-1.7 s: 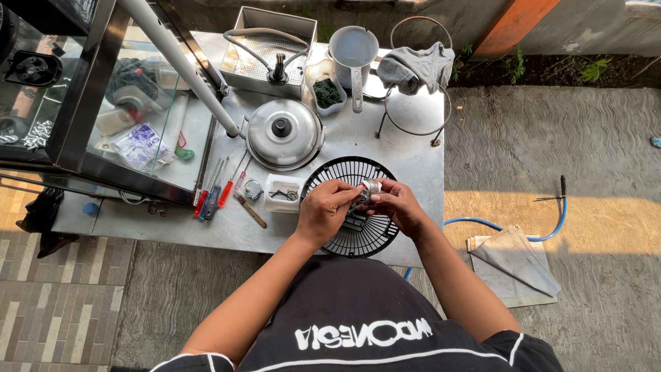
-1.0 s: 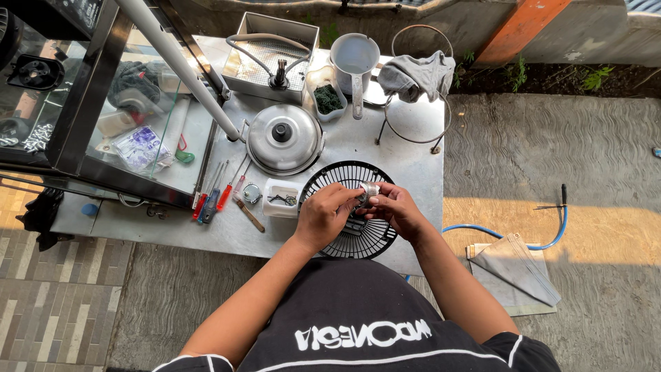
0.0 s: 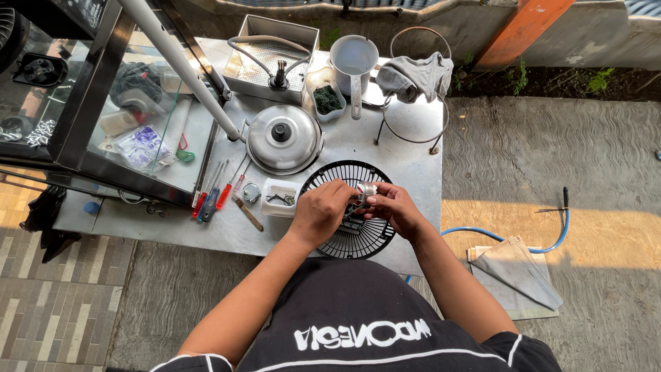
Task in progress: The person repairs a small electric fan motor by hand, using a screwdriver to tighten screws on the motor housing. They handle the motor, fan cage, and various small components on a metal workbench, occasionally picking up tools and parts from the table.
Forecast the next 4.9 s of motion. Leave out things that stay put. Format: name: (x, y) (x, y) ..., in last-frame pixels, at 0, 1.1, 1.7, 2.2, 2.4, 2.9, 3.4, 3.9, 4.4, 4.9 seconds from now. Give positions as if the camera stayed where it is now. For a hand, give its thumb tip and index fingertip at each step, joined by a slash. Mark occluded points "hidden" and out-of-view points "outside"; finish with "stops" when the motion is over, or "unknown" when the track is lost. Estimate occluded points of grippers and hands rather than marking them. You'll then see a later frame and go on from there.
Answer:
small silver fan motor: (366, 193) (365, 192) (364, 191) (362, 192) (364, 195) (357, 194) (352, 196) (351, 197) (351, 198) (330, 201)
left hand: (347, 195)/(351, 193) (353, 199)/(357, 196) (353, 200)/(357, 195) (354, 206)/(349, 196) (354, 209)/(354, 198) (344, 198)/(348, 192) (347, 195)/(347, 184) (342, 193)/(347, 189) (343, 194)/(346, 190) (319, 196)/(325, 194)
right hand: (370, 199)/(361, 188) (368, 200)/(361, 187) (366, 202)/(361, 183) (363, 210)/(356, 180) (363, 213)/(357, 182) (360, 209)/(356, 178) (352, 214)/(349, 179) (415, 188)/(415, 178) (405, 212)/(409, 204) (388, 206)/(388, 190)

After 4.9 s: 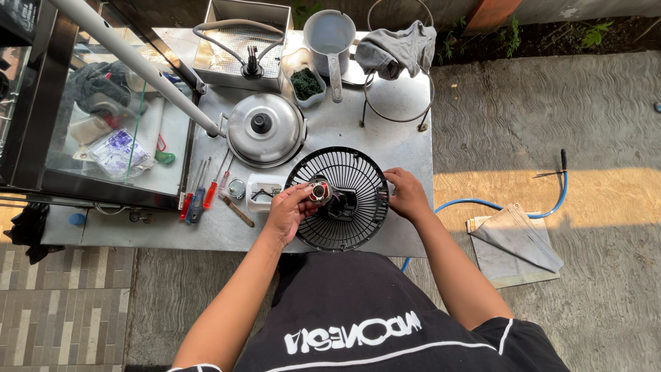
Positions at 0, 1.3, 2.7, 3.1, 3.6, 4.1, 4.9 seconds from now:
left hand: (307, 189)/(314, 186) (316, 189)/(320, 183) (321, 187)/(325, 183) (322, 186)/(325, 181) (323, 188)/(328, 183) (323, 189)/(327, 184) (312, 186)/(316, 180)
right hand: (380, 192)/(380, 176) (393, 160)/(397, 144) (340, 197)/(335, 188) (337, 194)/(335, 185) (336, 194)/(340, 190) (336, 195)/(339, 190) (395, 197)/(401, 190)

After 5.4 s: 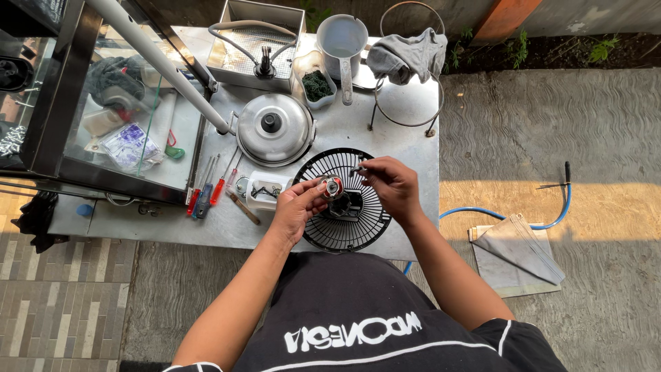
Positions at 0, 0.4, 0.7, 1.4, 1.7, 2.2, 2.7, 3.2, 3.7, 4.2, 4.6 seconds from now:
right hand: (365, 172)/(362, 165) (345, 184)/(341, 178) (343, 197)/(339, 188) (342, 198)/(337, 183) (342, 199)/(338, 183) (344, 200)/(337, 169) (343, 201)/(336, 171) (342, 201)/(336, 170) (343, 203)/(336, 175) stops

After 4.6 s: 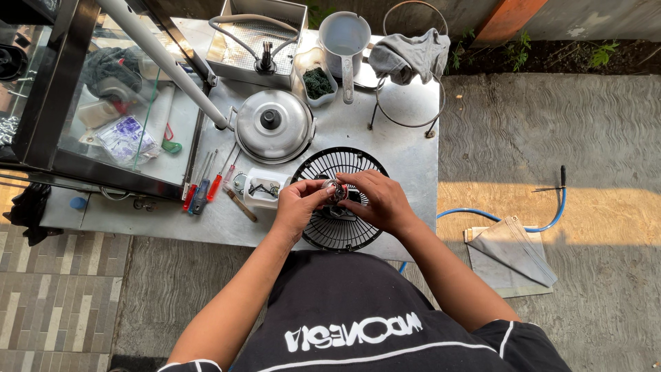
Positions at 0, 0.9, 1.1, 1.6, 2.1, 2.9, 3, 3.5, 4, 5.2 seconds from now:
left hand: (329, 189)/(330, 184) (327, 190)/(329, 183) (326, 187)/(328, 182) (317, 176)/(325, 181) (316, 174)/(325, 184) (324, 178)/(328, 187) (324, 178)/(326, 188) (325, 181)/(323, 191) (331, 179)/(326, 187) (332, 183)/(330, 185)
right hand: (342, 203)/(340, 177) (338, 209)/(336, 180) (339, 212)/(340, 169) (336, 204)/(339, 170) (333, 198)/(333, 177) (340, 193)/(337, 178) (341, 192)/(338, 178) (341, 198)/(337, 176) (349, 190)/(346, 174) (342, 199)/(339, 174)

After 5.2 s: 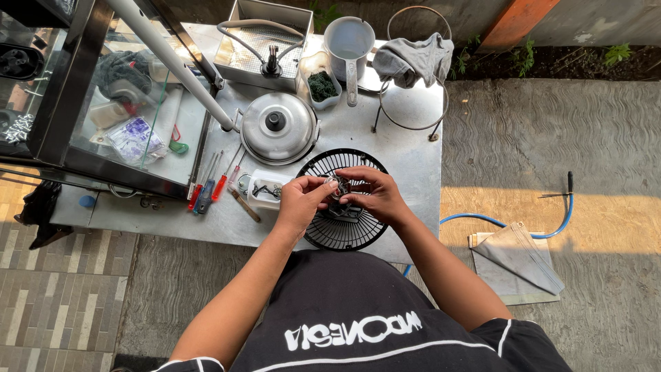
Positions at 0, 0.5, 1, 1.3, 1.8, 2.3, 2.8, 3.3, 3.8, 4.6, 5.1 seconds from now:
left hand: (333, 183)/(332, 185) (333, 186)/(329, 185) (323, 176)/(327, 184) (321, 174)/(325, 186) (321, 175)/(325, 188) (321, 176)/(324, 190) (324, 185)/(328, 192) (341, 201)/(337, 174) (332, 205)/(340, 179) (341, 202)/(326, 180) (331, 198)/(333, 178)
right hand: (344, 200)/(340, 174) (338, 201)/(336, 179) (337, 205)/(335, 171) (337, 204)/(335, 176) (334, 203)/(335, 180) (333, 203)/(335, 180) (338, 194)/(343, 170) (336, 204)/(340, 177) (336, 208)/(344, 183) (338, 209)/(348, 191) (343, 201)/(351, 184)

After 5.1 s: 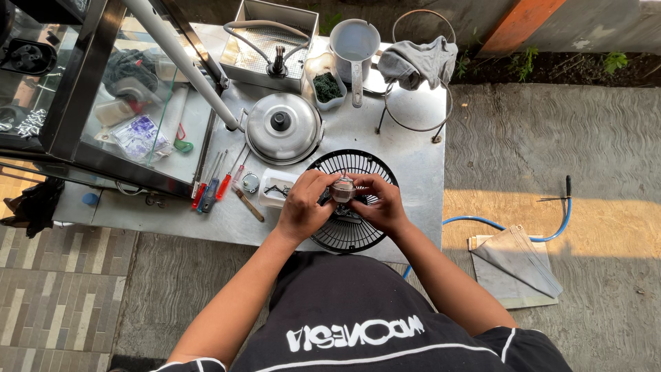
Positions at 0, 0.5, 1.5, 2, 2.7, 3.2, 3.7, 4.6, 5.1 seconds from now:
small silver fan motor: (343, 189) (343, 187) (341, 186) (330, 181) (326, 169) (325, 159) (322, 154) (297, 153) hidden
round black fan cage: (349, 200) (349, 200) (347, 196) (347, 195) (346, 193) (343, 187) (343, 183) (317, 170) (281, 168)
left hand: (335, 196)/(338, 176) (336, 202)/(338, 171) (337, 206)/(327, 170) (333, 200)/(328, 174) (325, 197)/(315, 169) (323, 189)/(315, 166) (322, 184)/(318, 169) (278, 174)/(279, 169) (117, 167)/(112, 162)
right hand: (347, 200)/(355, 183) (350, 202)/(351, 175) (349, 197)/(349, 177) (344, 190)/(337, 173) (350, 183)/(337, 172) (349, 178)/(336, 168) (342, 172)/(333, 167) (297, 174)/(288, 169) (179, 138)/(167, 132)

